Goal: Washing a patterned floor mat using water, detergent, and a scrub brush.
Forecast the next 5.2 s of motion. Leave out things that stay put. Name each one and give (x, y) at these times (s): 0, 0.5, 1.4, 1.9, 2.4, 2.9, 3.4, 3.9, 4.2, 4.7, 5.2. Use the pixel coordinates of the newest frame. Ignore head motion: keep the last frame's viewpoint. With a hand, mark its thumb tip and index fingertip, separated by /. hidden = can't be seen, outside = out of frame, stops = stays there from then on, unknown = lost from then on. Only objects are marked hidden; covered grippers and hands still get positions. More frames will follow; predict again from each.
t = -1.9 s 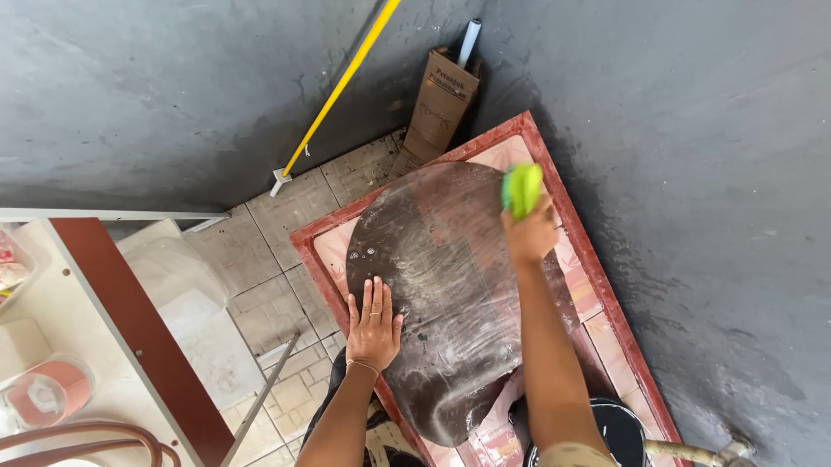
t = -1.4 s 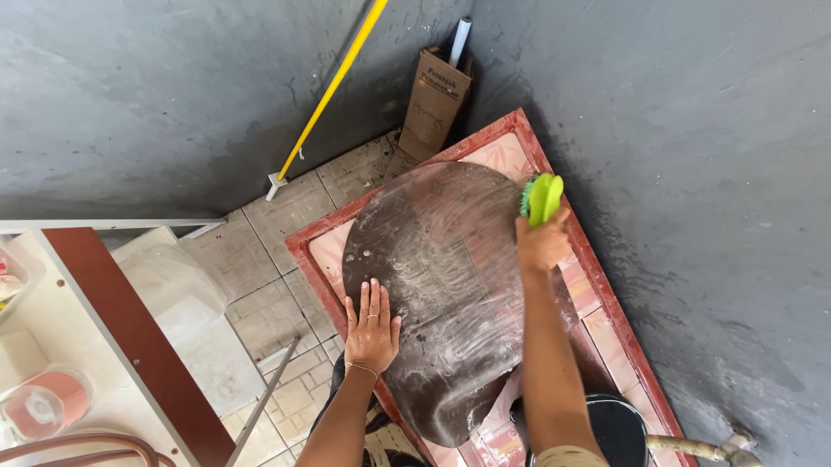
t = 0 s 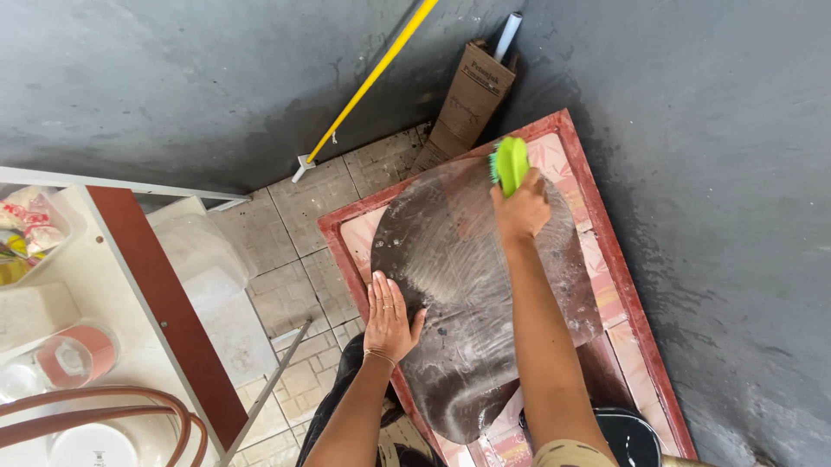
lime green scrub brush: (510, 166) (442, 174) (494, 175) (433, 225) (403, 220) (381, 242) (569, 268) (561, 252) (434, 289) (425, 249) (403, 220)
left hand: (423, 309)/(390, 279) (425, 311)/(389, 280) (422, 310)/(389, 279) (418, 313)/(385, 282) (391, 314)/(373, 284) (385, 314)/(369, 289) (427, 332)/(399, 296) (404, 314)/(396, 288) (407, 310)/(393, 285) stops
right hand: (485, 192)/(519, 179) (437, 195)/(461, 177) (475, 199)/(514, 183) (436, 248)/(460, 219) (405, 246)/(421, 215) (389, 265)/(402, 238) (546, 281)/(589, 283) (539, 264)/(588, 261) (431, 310)/(455, 293) (424, 269)/(446, 248) (406, 246)/(425, 223)

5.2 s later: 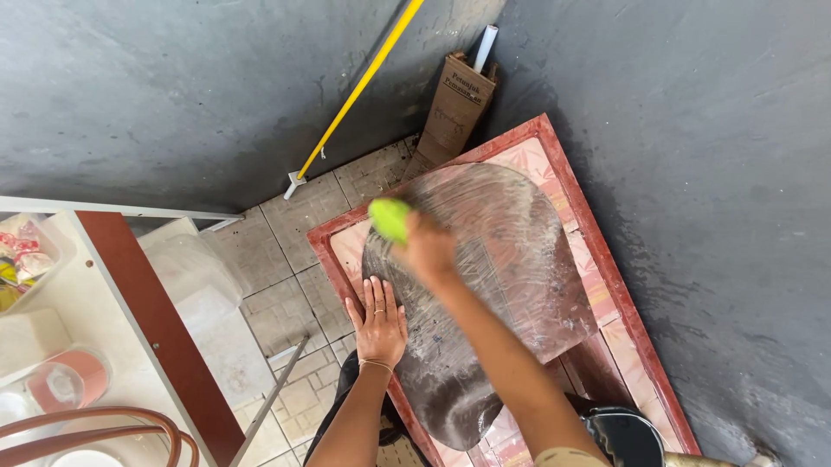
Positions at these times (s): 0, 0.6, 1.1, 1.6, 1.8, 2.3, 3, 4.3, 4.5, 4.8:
lime green scrub brush: (391, 221) (483, 151) (514, 170) (556, 186) (458, 261) (476, 278) (545, 262) (434, 326) (520, 258) (410, 291)
right hand: (395, 246)/(413, 222) (460, 183)/(489, 167) (501, 189)/(534, 174) (536, 205)/(573, 195) (458, 282)/(485, 256) (473, 300)/(504, 275) (529, 278)/(567, 270) (451, 333)/(475, 321) (505, 275)/(549, 263) (413, 315)/(431, 302)

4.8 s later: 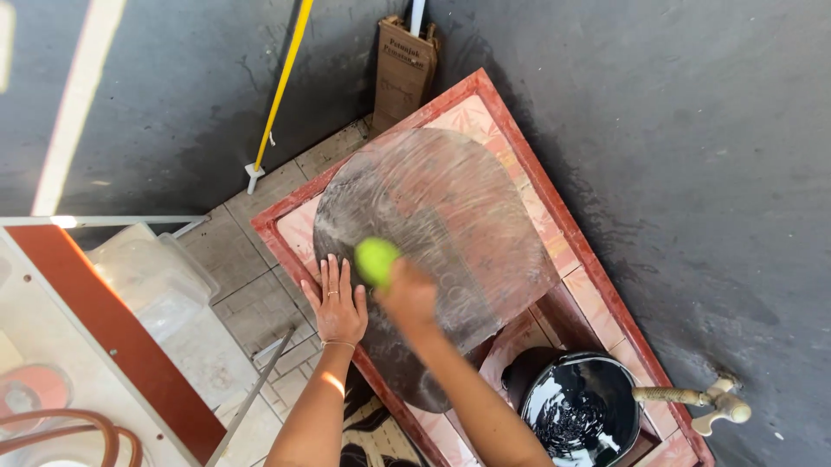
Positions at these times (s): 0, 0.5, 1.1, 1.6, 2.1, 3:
lime green scrub brush: (377, 262) (351, 266) (355, 236) (412, 302) (512, 293) (487, 299)
left hand: (360, 286)/(344, 260) (336, 295)/(314, 269) (318, 321)/(293, 300) (323, 324)/(314, 297) (391, 342)/(385, 310) (400, 330)/(388, 296)
right hand: (383, 286)/(399, 270) (366, 278)/(386, 247) (364, 260)/(377, 230) (410, 325)/(436, 310) (480, 313)/(518, 310) (479, 317)/(518, 304)

